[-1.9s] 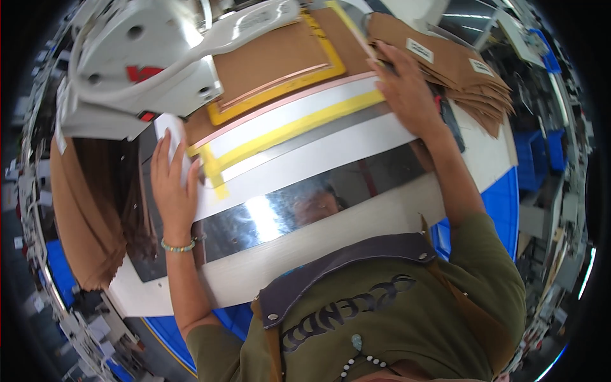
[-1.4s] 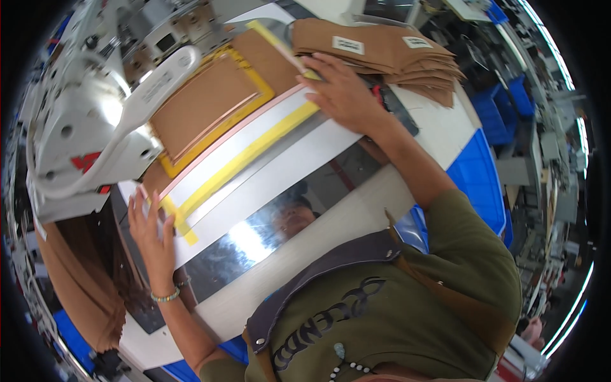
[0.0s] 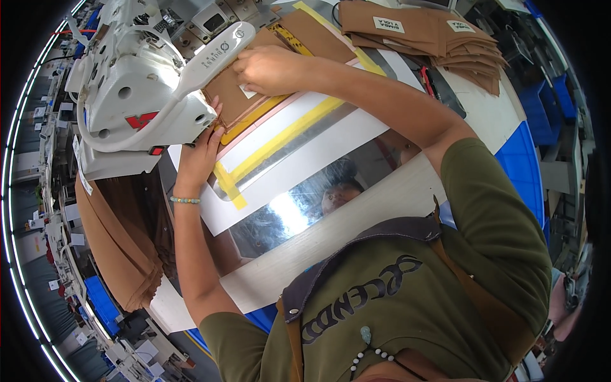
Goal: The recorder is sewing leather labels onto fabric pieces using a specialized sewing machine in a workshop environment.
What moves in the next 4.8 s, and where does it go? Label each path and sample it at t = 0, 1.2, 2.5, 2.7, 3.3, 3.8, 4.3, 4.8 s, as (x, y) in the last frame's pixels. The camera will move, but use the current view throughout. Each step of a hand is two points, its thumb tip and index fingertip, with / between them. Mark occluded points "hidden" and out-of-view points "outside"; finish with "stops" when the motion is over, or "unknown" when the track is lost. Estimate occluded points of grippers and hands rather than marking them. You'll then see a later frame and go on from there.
brown pocket piece with white label: (248, 86) (252, 82) (261, 98) (264, 107) (279, 118) stops
left hand: (221, 128)/(221, 104) (191, 133)/(194, 114) (182, 135)/(182, 127) (180, 141)/(184, 135) (200, 164)/(201, 154) (264, 153)/(264, 124) (264, 151)/(263, 122) (277, 142)/(272, 116)
right hand: (254, 82)/(243, 84) (249, 107)/(228, 123) (240, 109)/(226, 111) (241, 115)/(225, 120) (299, 92)/(288, 86) (315, 93)/(301, 77) (312, 95)/(302, 78) (309, 100)/(301, 82)

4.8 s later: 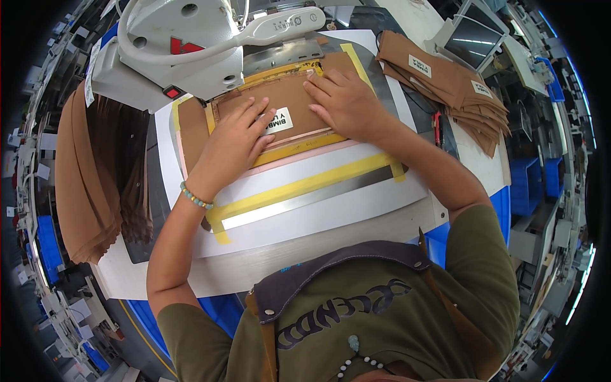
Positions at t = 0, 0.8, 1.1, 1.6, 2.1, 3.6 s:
brown pocket piece with white label: (275, 117) (225, 129) (212, 132) (204, 136) (203, 141) (198, 107)
left hand: (268, 138)/(272, 111) (247, 138)/(250, 112) (238, 137)/(240, 113) (217, 141)/(223, 121) (222, 169)/(232, 144) (214, 118)/(224, 102)
right hand: (313, 108)/(311, 89) (260, 124)/(259, 103) (242, 129)/(248, 112) (279, 125)/(275, 107) (259, 173)/(244, 158) (258, 140)/(248, 117)

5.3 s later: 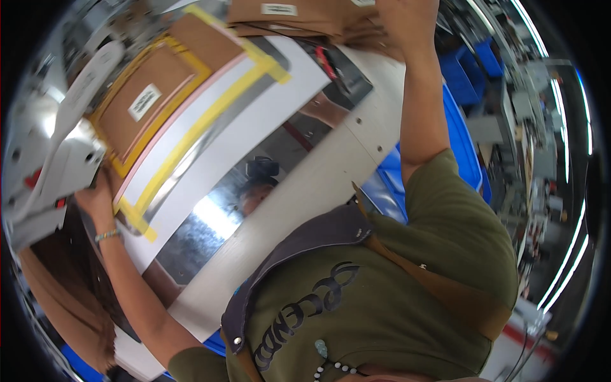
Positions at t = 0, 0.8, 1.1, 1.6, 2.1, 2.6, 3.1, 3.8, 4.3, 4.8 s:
brown fabric panel: (148, 95) (91, 227) (100, 293) (187, 351) (219, 347) (221, 357) hidden hidden hidden hidden
brown pocket piece with white label: (143, 101) (103, 241) (124, 310) (204, 354) (223, 343) (228, 350) hidden hidden hidden hidden
bunch of white strips: hidden hidden hidden hidden hidden hidden hidden hidden (321, 129) (357, 169)
left hand: (93, 168)/(86, 162) (86, 281)/(77, 271) (119, 318)/(107, 309) outside/(213, 379) (241, 375)/(239, 373) outside outside (350, 237)/(359, 212) (318, 138)/(307, 125) (333, 133)/(325, 116)
right hand: outside (355, 160)/(354, 158) (348, 140)/(349, 135) (351, 134)/(355, 125) (346, 120)/(347, 115) (343, 117)/(343, 115) (333, 123)/(330, 127) (339, 134)/(342, 133) (331, 134)/(330, 135) (373, 180)/(371, 185)

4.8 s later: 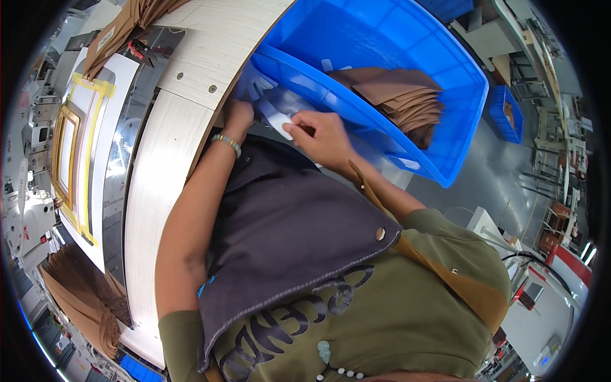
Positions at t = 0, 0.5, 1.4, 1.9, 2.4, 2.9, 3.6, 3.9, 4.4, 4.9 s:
bunch of white strips: (277, 119) (123, 95) (120, 142) (103, 165) (90, 182) (91, 157) stops
translucent white strip scrap: hidden hidden hidden hidden hidden hidden (330, 72) (331, 71) (348, 27) (348, 75)
left hand: (250, 90)/(241, 77) (143, 101)/(64, 74) (106, 186)/(103, 173) (92, 200)/(89, 194) (104, 183)/(70, 160) (92, 216)/(76, 193) (93, 223)/(81, 209) (93, 224)/(83, 211) stops
right hand: (287, 127)/(293, 132) (141, 121)/(155, 105) (109, 104)/(115, 113) (90, 121)/(96, 128) (69, 182)/(75, 184) (73, 143)/(75, 137) (344, 72)/(351, 69) (338, 75)/(345, 73) (361, 27)/(354, 24) (349, 77)/(347, 75)

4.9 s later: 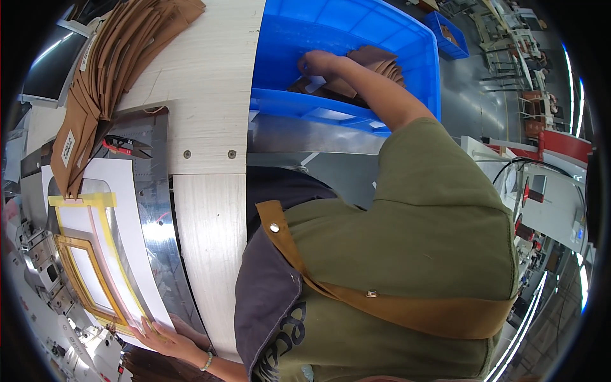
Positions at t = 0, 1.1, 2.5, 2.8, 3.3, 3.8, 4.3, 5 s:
bunch of white strips: (119, 267) (119, 267) (138, 280) (136, 278) (129, 291) (128, 280) (130, 273) (130, 273)
translucent white strip scrap: (305, 74) (295, 36) hidden hidden hidden hidden hidden hidden
left hand: (153, 325)/(140, 319) (157, 322)/(148, 309) (144, 303)/(135, 304) (143, 304)/(132, 303) (133, 321)/(122, 316) (147, 313)/(141, 313) (153, 299)/(131, 302) (151, 300)/(127, 303)
right hand: (307, 76)/(304, 75) outside (140, 287)/(129, 283) (135, 283)/(128, 277) (117, 296)/(112, 288) (103, 261)/(104, 259) (115, 279)/(115, 278) (116, 286)/(116, 288)

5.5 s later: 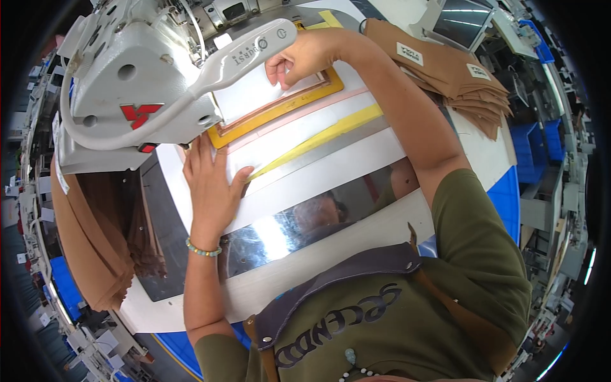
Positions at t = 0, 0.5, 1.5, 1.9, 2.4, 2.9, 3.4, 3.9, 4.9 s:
brown fabric panel: (84, 244) (84, 244) (84, 244) (84, 244) (84, 244) (84, 235) (51, 252) (145, 221) (161, 182)
left hand: (250, 169)/(221, 138) (251, 167)/(221, 139) (251, 165)/(221, 137) (254, 163)/(223, 136) (227, 157)/(194, 133) (74, 194)/(72, 196) (43, 216)/(43, 216) (193, 194)/(189, 192) (155, 257)/(150, 240)
right hand: (281, 89)/(277, 84) (307, 79)/(302, 76) (324, 78)/(314, 79) (285, 48)/(287, 55) (279, 79)/(264, 79) (322, 67)/(312, 69) (315, 80)/(305, 83) (228, 159)/(207, 158) (242, 157)/(239, 156)

